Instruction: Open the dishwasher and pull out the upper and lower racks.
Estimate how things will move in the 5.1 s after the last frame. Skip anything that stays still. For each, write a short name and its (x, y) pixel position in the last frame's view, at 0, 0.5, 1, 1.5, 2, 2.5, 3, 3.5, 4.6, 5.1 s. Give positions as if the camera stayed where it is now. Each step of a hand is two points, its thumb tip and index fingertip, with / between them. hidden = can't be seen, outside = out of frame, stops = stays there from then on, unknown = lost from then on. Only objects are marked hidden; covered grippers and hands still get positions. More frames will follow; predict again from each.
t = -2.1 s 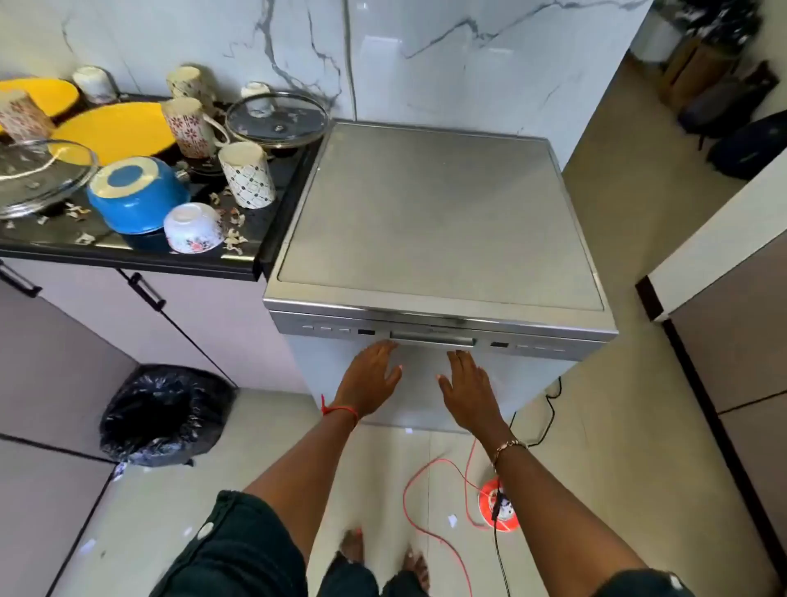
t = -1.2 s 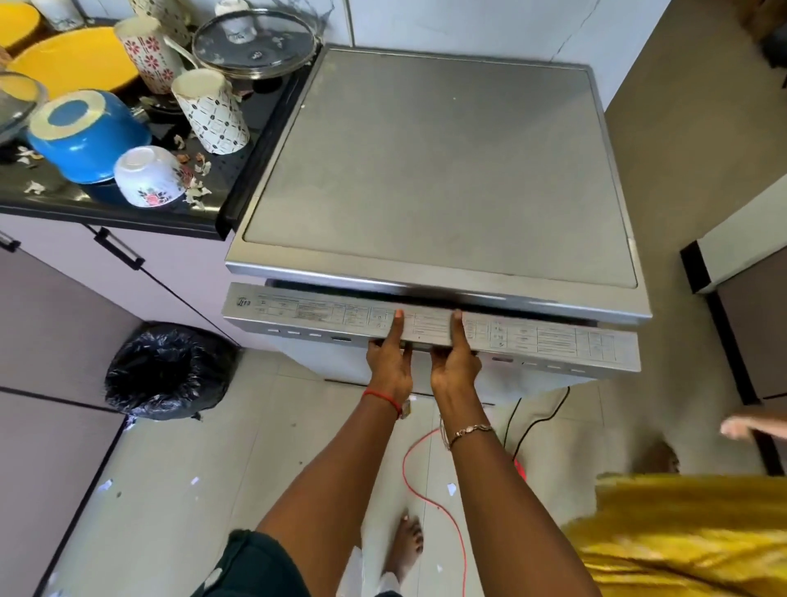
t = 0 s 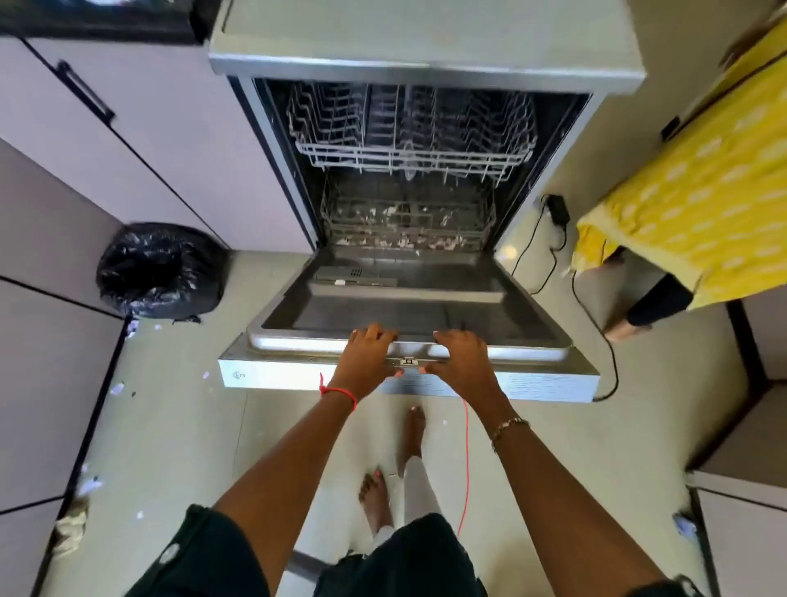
stainless steel dishwasher door: (409, 314) (404, 349) stops
lower wire dishwasher rack: (408, 215) (408, 215) (408, 215) (408, 215) (408, 215) (408, 215) (408, 215) (409, 212) (405, 281) (404, 319)
left hand: (401, 367)/(395, 331) (369, 474)/(388, 437) (374, 480)/(385, 443) (370, 476)/(385, 450) (379, 474)/(382, 446) (384, 350)/(386, 334) (398, 250)/(397, 228) (402, 237)/(397, 211) (395, 374)/(390, 343) (385, 412)/(389, 393)
right hand: (420, 364)/(434, 330) (419, 443)/(431, 427) (413, 471)/(422, 442) (417, 479)/(417, 449) (415, 463)/(418, 445) (404, 340)/(410, 338) (417, 236)/(423, 224) (407, 233)/(416, 211) (406, 366)/(411, 342) (409, 420)/(411, 394)

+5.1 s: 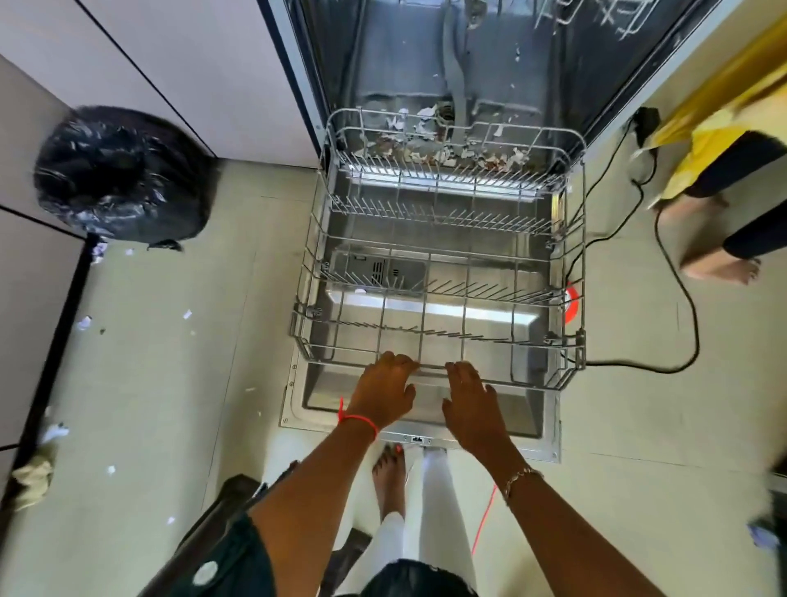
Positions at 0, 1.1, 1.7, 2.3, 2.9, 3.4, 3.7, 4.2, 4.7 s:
upper wire dishwasher rack: (578, 7) outside outside outside (474, 119) (474, 138) (471, 148) (478, 130) (478, 130)
left hand: (412, 381)/(419, 355) outside outside (464, 116)/(492, 92) (454, 317)/(470, 292) (479, 342)/(482, 305) (481, 361)/(484, 321) (439, 327)/(441, 272) (160, 211)/(148, 141)
right hand: (445, 395)/(450, 357) outside outside (529, 104)/(521, 110) (522, 307)/(514, 315) (530, 333)/(521, 339) (531, 351)/(519, 352) (514, 321)/(512, 285) (242, 183)/(265, 116)

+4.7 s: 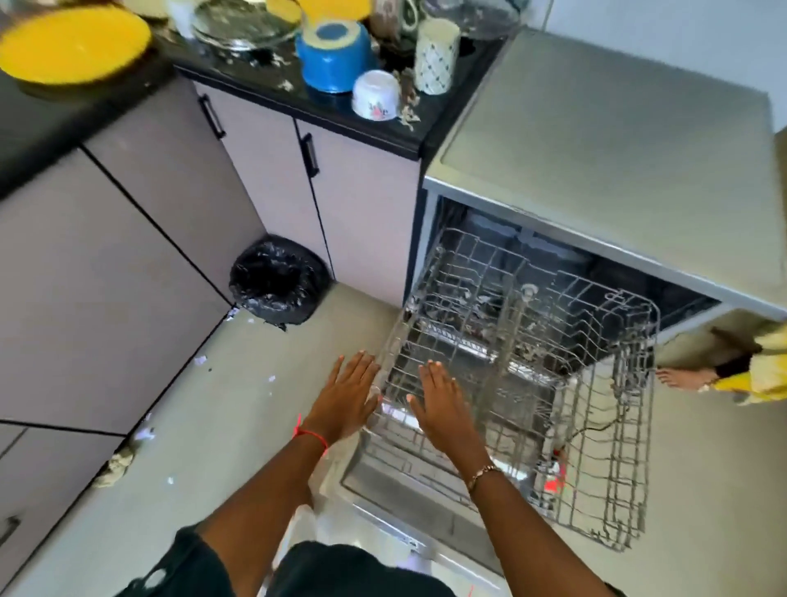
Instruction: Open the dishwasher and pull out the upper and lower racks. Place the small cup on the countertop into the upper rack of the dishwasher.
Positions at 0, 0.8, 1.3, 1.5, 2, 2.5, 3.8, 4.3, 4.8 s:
left hand: (379, 388)/(379, 356) (195, 260)/(194, 232) (199, 173)/(199, 152) (190, 123)/(186, 102) (163, 45)/(148, 19) (125, 16)/outside outside stops
right hand: (411, 389)/(423, 360) (255, 263)/(272, 239) (251, 168)/(267, 148) (238, 102)/(250, 83) outside outside outside outside outside

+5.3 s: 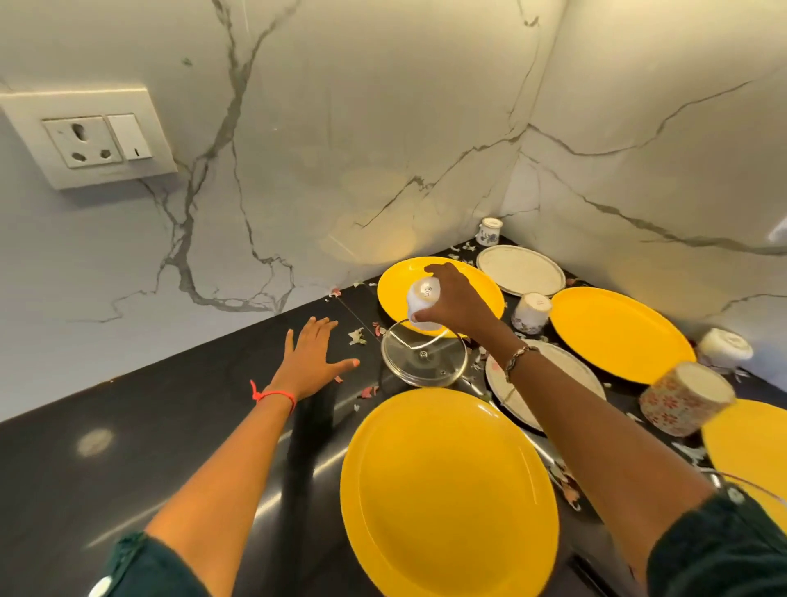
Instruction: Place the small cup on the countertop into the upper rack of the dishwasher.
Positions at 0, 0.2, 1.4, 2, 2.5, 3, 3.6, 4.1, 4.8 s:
small white cup: (424, 302) (467, 333) outside hidden hidden hidden hidden hidden hidden
left hand: (356, 358)/(335, 318) (389, 381)/(367, 334) outside outside unknown
right hand: (412, 317)/(426, 268) (448, 345)/(469, 295) outside unknown

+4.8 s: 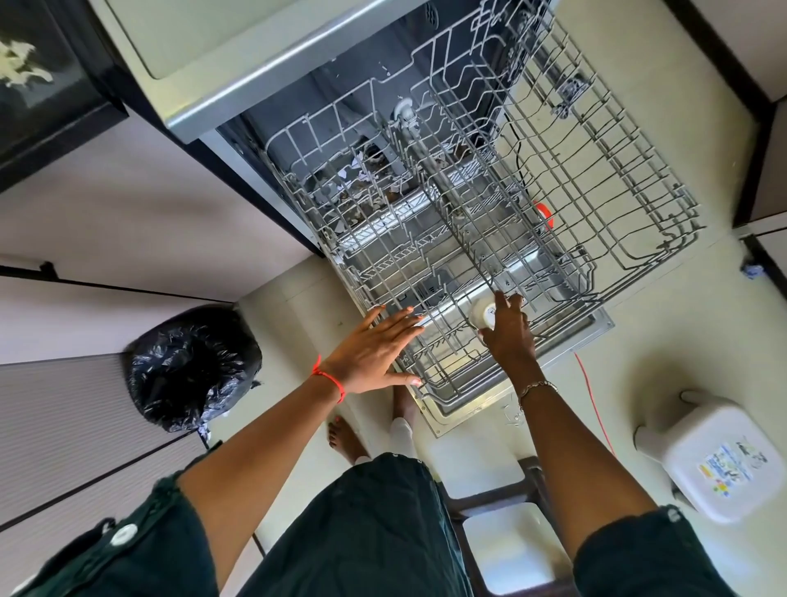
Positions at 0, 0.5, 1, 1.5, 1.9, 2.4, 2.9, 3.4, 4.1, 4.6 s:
left hand: (419, 377)/(422, 318) (420, 377)/(422, 318) (404, 367)/(400, 305) (264, 341)/(236, 283) (20, 300)/outside outside outside outside outside outside
right hand: (483, 333)/(500, 292) (484, 338)/(504, 288) (454, 319)/(470, 270) (277, 288)/(274, 250) (37, 226)/(21, 197) outside outside outside outside outside

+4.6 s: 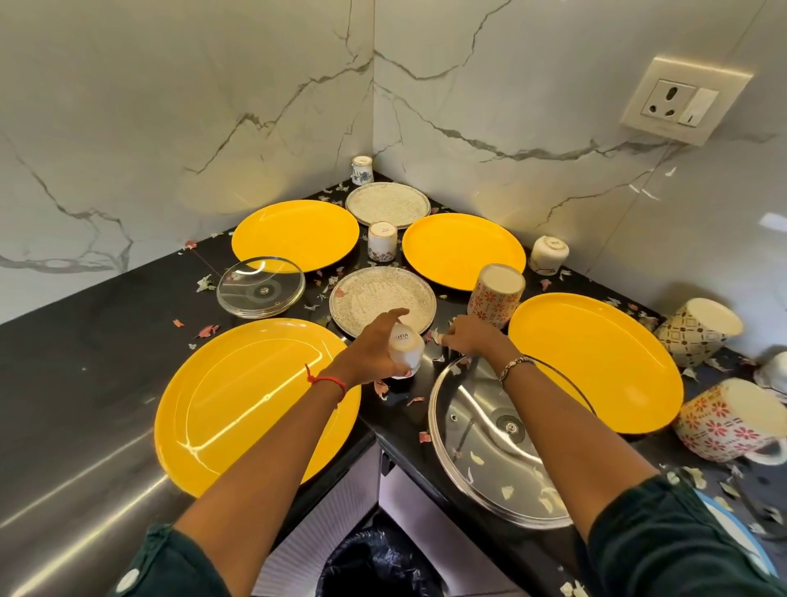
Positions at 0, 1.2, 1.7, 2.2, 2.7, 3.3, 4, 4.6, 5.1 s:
small white cup: (405, 350) outside outside hidden outside outside outside outside hidden
left hand: (410, 369)/(406, 311) outside/(651, 522) outside outside outside outside outside outside outside
right hand: (443, 337)/(456, 343) outside/(616, 569) outside unknown

